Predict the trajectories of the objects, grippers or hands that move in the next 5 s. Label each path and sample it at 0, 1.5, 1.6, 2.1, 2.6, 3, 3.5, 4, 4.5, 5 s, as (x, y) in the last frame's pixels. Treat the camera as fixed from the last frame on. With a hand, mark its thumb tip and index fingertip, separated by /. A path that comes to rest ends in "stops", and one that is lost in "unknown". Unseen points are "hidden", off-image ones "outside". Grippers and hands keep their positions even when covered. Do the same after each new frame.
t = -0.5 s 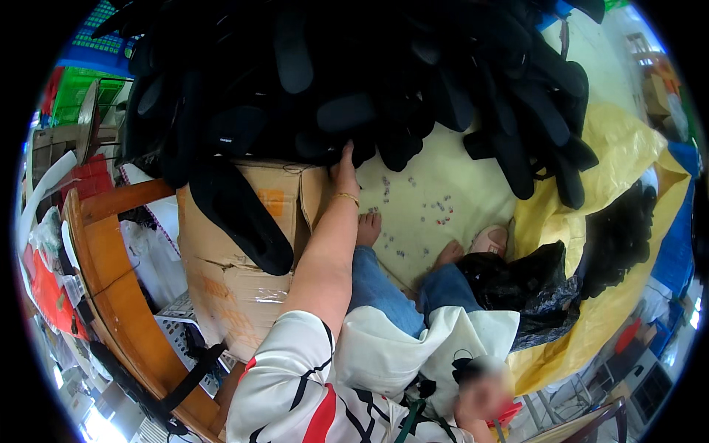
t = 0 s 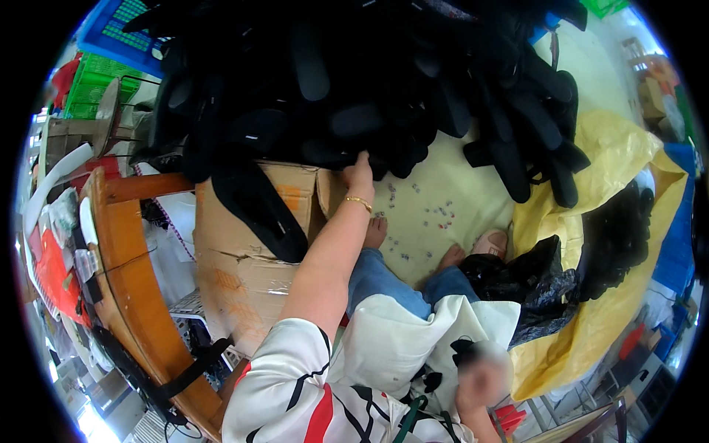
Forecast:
black cloth shoe: (336, 153) (233, 325) (237, 344) outside (365, 423) (367, 415) stops
small black fabric bow: (465, 353) (474, 344) (448, 376) (455, 441) hidden hidden hidden hidden hidden hidden
sewing needle with thread: hidden hidden hidden hidden (384, 414) (401, 413) (454, 414) (391, 411) (384, 409) (385, 408)
left hand: (363, 151)/(361, 164) (243, 335)/(231, 316) (233, 351)/(231, 332) (396, 434)/(391, 433) (384, 421)/(391, 406) (373, 414)/(382, 395) (368, 406)/(376, 395) (379, 412)/(382, 395) stops
right hand: (471, 366)/(475, 364) (474, 360)/(474, 356) (451, 390)/(452, 387) outside (385, 423)/(386, 421) (405, 420)/(403, 413) (456, 414)/(452, 413) (397, 420)/(395, 415) (393, 417)/(391, 414) (390, 413)/(388, 411)

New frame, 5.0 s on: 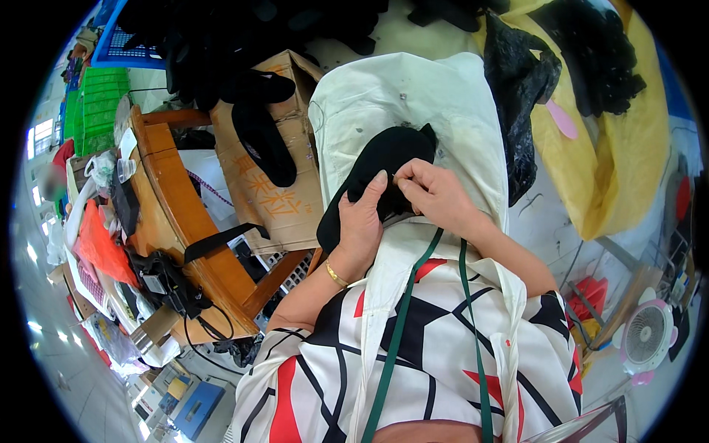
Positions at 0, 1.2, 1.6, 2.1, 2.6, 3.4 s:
black cloth shoe: (373, 181) (380, 186) (355, 150) (395, 149) (411, 152) (412, 151)
sewing needle with thread: (394, 179) hidden hidden (444, 165) (483, 167) (424, 188)
left hand: (384, 175)/(385, 164) (395, 188)/(390, 188) (412, 175)/(397, 172) (410, 195)/(407, 175) (432, 177)/(414, 175) (407, 181)/(414, 182)
right hand: (402, 184)/(402, 187) (394, 180)/(399, 175) (428, 157)/(434, 160) (456, 150)/(448, 158) (493, 154)/(487, 161) (441, 192)/(433, 188)

